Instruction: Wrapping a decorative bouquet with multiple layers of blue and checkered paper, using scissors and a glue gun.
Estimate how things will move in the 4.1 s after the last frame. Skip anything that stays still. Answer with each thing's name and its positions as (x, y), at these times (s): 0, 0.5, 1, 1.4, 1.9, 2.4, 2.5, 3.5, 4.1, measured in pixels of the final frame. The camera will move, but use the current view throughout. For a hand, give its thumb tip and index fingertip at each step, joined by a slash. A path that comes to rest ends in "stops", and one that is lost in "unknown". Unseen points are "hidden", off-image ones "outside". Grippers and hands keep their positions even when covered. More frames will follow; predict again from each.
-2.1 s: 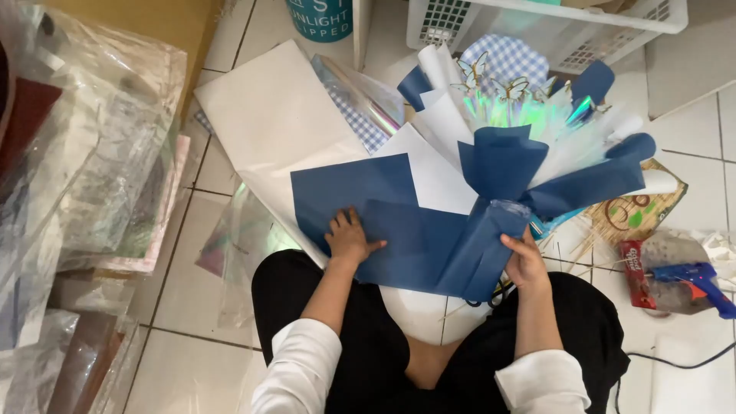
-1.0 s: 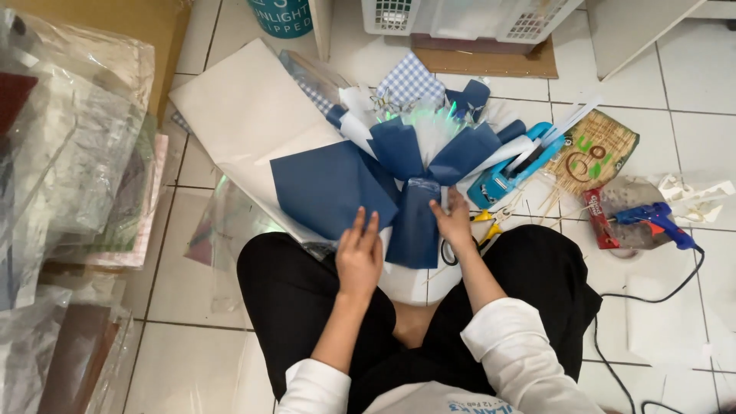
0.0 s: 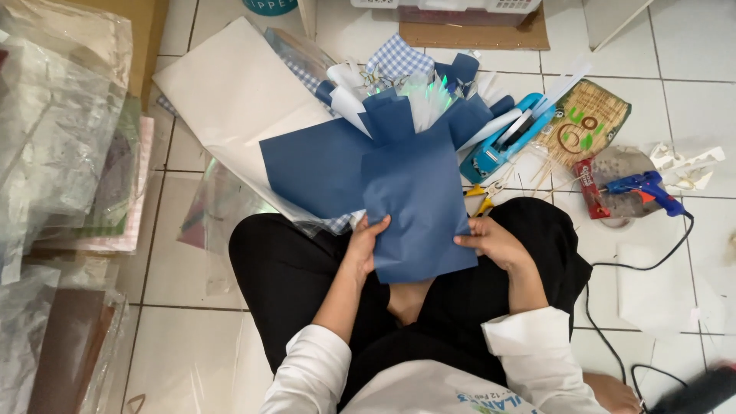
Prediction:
dark blue paper sheet: (416, 207) (418, 252) (428, 239) (435, 225) (429, 235) (406, 231) (404, 232) (299, 177) (293, 176)
dark blue paper sheet: (315, 168) (315, 168) (326, 168) (321, 143) (416, 176) (393, 154) (392, 155) (255, 150) (261, 165)
left hand: (389, 217)/(386, 210) (385, 224)/(378, 209) (355, 206)/(359, 183) (300, 176)/(300, 161) (362, 213)/(368, 207) (358, 207)/(362, 201) (361, 190)/(356, 196) (257, 175)/(247, 170) (256, 175)/(243, 169)
right hand: (456, 240)/(450, 234) (456, 215)/(462, 197) (461, 207)/(467, 193) (470, 198)/(467, 198) (486, 231)/(479, 205) (433, 195)/(443, 160) (433, 197)/(446, 166) (419, 174)/(437, 167) (409, 191)/(414, 162)

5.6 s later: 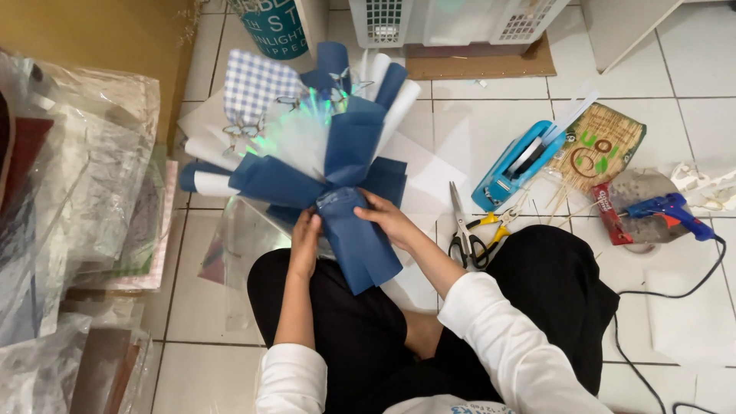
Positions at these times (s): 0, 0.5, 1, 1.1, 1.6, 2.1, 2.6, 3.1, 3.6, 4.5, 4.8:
blue and white wrapped bouquet: (316, 155) (276, 163) (268, 175) (269, 175) (300, 168) (458, 164) (486, 141) (480, 141) (493, 137) (459, 126) (436, 113)
dark blue paper sheet: (374, 190) (374, 190) (374, 190) (374, 190) (374, 190) (374, 190) (374, 190) (374, 190) (374, 190) (374, 190) (293, 122)
dark blue paper sheet: (389, 176) (389, 176) (389, 176) (389, 176) (389, 176) (389, 176) (389, 176) (389, 176) (389, 176) (389, 176) (272, 123)
translucent white paper sheet: (428, 155) (434, 139) (490, 90) (526, 87) (464, 209) (210, 130) stops
plastic sleeve of white wrapping paper: (213, 124) (213, 124) (213, 124) (213, 124) (213, 124) (213, 124) (213, 124) (240, 149) (316, 196) (294, 153) (294, 153)
large blue checkered paper sheet: (311, 114) (311, 114) (311, 114) (311, 114) (311, 114) (311, 114) (311, 114) (356, 178) (358, 128) stops
left hand: (318, 213)/(319, 206) (297, 194)/(293, 198) (289, 203)/(287, 207) (289, 204)/(288, 210) (322, 201)/(310, 198) (427, 227)/(431, 226) (393, 241)/(403, 233) (292, 197)/(294, 187) (407, 267)/(417, 260) (396, 239)/(398, 224) (308, 180)/(290, 149)
right hand: (353, 209)/(356, 190) (443, 170)/(470, 147) (501, 123)/(519, 105) (530, 116)/(557, 101) (475, 207)/(495, 189) (466, 229)/(468, 211) (478, 202)/(481, 185) (473, 201)/(474, 184) (479, 198)/(486, 184) (461, 188)/(470, 166) (440, 152)/(444, 141)

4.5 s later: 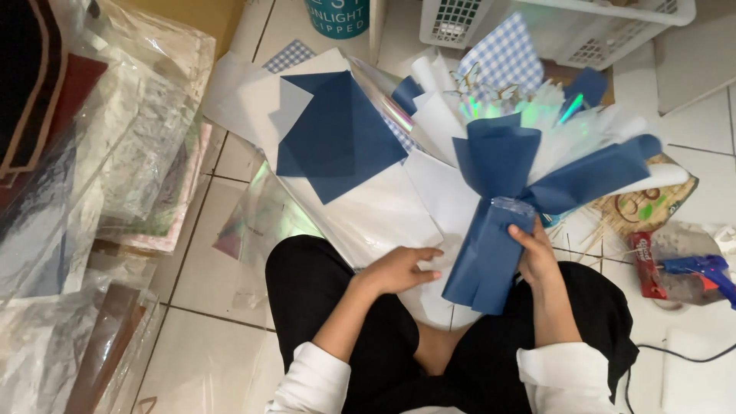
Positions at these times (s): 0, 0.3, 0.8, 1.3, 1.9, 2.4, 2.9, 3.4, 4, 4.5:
blue and white wrapped bouquet: (520, 161) (484, 128) (485, 113) (529, 188) stops
dark blue paper sheet: (339, 140) (339, 114) (342, 110) (349, 148) (450, 245) (507, 189) (443, 193) (456, 230) (425, 264) (445, 268)
dark blue paper sheet: (316, 132) (314, 108) (319, 110) (330, 149) (426, 238) (479, 184) (419, 186) (410, 214) (397, 251) (417, 253)
translucent white paper sheet: (255, 103) (255, 103) (255, 103) (255, 103) (255, 103) (241, 114) (342, 121) (436, 233) hidden hidden
left hand: (438, 273)/(437, 254) (343, 181)/(331, 143) (365, 186)/(350, 150) (376, 196)/(381, 184) (418, 257)/(423, 250) (297, 166)/(285, 153) (360, 154)/(365, 140) (480, 293)/(481, 273) (379, 234)/(372, 236) (377, 241)/(376, 242)
right hand: (511, 228)/(522, 206) (493, 184)/(497, 172) (501, 177)/(503, 166) (456, 219)/(462, 209) (476, 258)/(481, 254) (535, 242)/(546, 233) (467, 238)/(483, 226) (472, 250)/(472, 258) (458, 301)/(423, 283) (489, 287)/(443, 278)

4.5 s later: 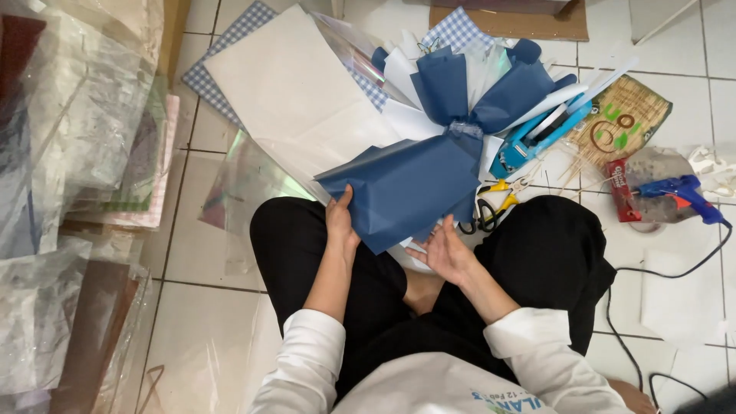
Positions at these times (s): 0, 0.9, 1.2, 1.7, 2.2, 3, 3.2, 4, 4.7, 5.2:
dark blue paper sheet: (408, 193) (492, 249) (494, 292) (473, 255) (413, 250) (415, 241) (383, 230) (325, 124) (332, 132) (311, 97)
dark blue paper sheet: (379, 182) (504, 237) (505, 278) (486, 248) (427, 242) (429, 235) (395, 222) (309, 117) (316, 124) (297, 86)
plastic sleeve of white wrapping paper: (299, 109) (318, 116) (322, 116) (317, 116) (316, 110) (315, 110) (308, 105) (292, 90) (317, 108) (314, 101)
left hand: (349, 184)/(349, 186) (360, 212)/(358, 214) (375, 232)/(377, 202) (373, 189)/(360, 195) (363, 202)/(378, 202) (349, 213)/(374, 186) (355, 212)/(378, 187) (373, 196)/(389, 168) (295, 132)/(267, 130) (285, 115)/(270, 113)
right hand: (456, 213)/(415, 213) (526, 290)/(529, 276) (545, 327)/(554, 322) (493, 307)/(492, 299) (422, 278)/(426, 270) (441, 290)/(416, 288) (410, 264)/(405, 256) (363, 149)/(380, 138) (360, 182)/(367, 175) (362, 193)/(361, 183)

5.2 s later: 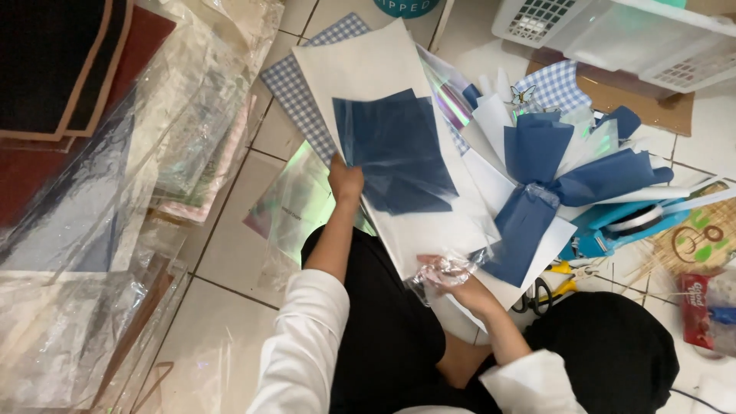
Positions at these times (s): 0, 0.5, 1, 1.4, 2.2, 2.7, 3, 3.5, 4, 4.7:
dark blue paper sheet: (397, 158) (342, 144) (331, 150) stops
dark blue paper sheet: (385, 144) (333, 131) (326, 133) stops
plastic sleeve of white wrapping paper: (393, 155) (335, 145) (319, 161) stops
blue checkered sheet with white back: (497, 207) (497, 207) (481, 254) (489, 260) (477, 275) (504, 279) (500, 274) (486, 263) (498, 273) (450, 239)
left hand: (359, 161)/(344, 153) (333, 163)/(324, 136) (411, 232)/(389, 228) (451, 256)/(453, 244) (452, 304)/(458, 283) (433, 259)/(427, 252) (451, 262)/(456, 258) (463, 266)/(468, 268) (472, 273)/(475, 275) (437, 260)/(438, 255)
right hand: (428, 273)/(425, 257) (435, 288)/(439, 257) (436, 300)/(448, 264) (426, 307)/(463, 258) (531, 303)/(531, 273) (567, 316)/(570, 303) (517, 313)/(526, 284) (487, 299)/(515, 274) (497, 299)/(500, 290) (531, 303)/(554, 290)

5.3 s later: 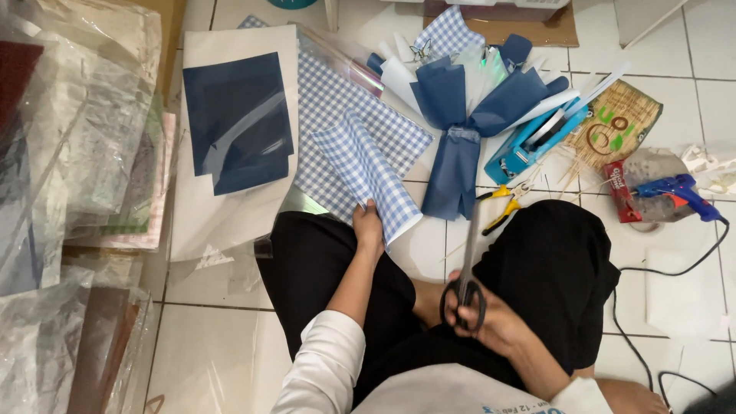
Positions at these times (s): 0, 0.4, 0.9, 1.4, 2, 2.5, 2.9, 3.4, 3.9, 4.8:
blue checkered sheet with white back: (368, 178) (370, 177) (382, 173) (387, 172) (343, 152) (362, 174) (426, 194) (441, 173) (386, 185) (414, 211)
black-handled scissors: (467, 282) (434, 254) (451, 251) (459, 247) (442, 256) (441, 275) (441, 275) (441, 275) (441, 275) hidden
left hand: (369, 205)/(373, 200) (372, 202)/(375, 196) (377, 201)/(382, 195) (380, 197)/(388, 193) (357, 184)/(355, 181) (377, 202)/(373, 214) (423, 227)/(428, 223) (386, 225)/(395, 209) (330, 218)/(354, 188) (400, 207)/(397, 190)
right hand: (461, 312)/(451, 275) (459, 254)/(413, 262) (486, 247)/(431, 254) (497, 246)/(439, 252) (439, 283)/(450, 261) (427, 217)/(448, 231) (424, 211)/(455, 182) (464, 179)/(473, 168) (469, 215)/(464, 199) (432, 243)/(431, 222)

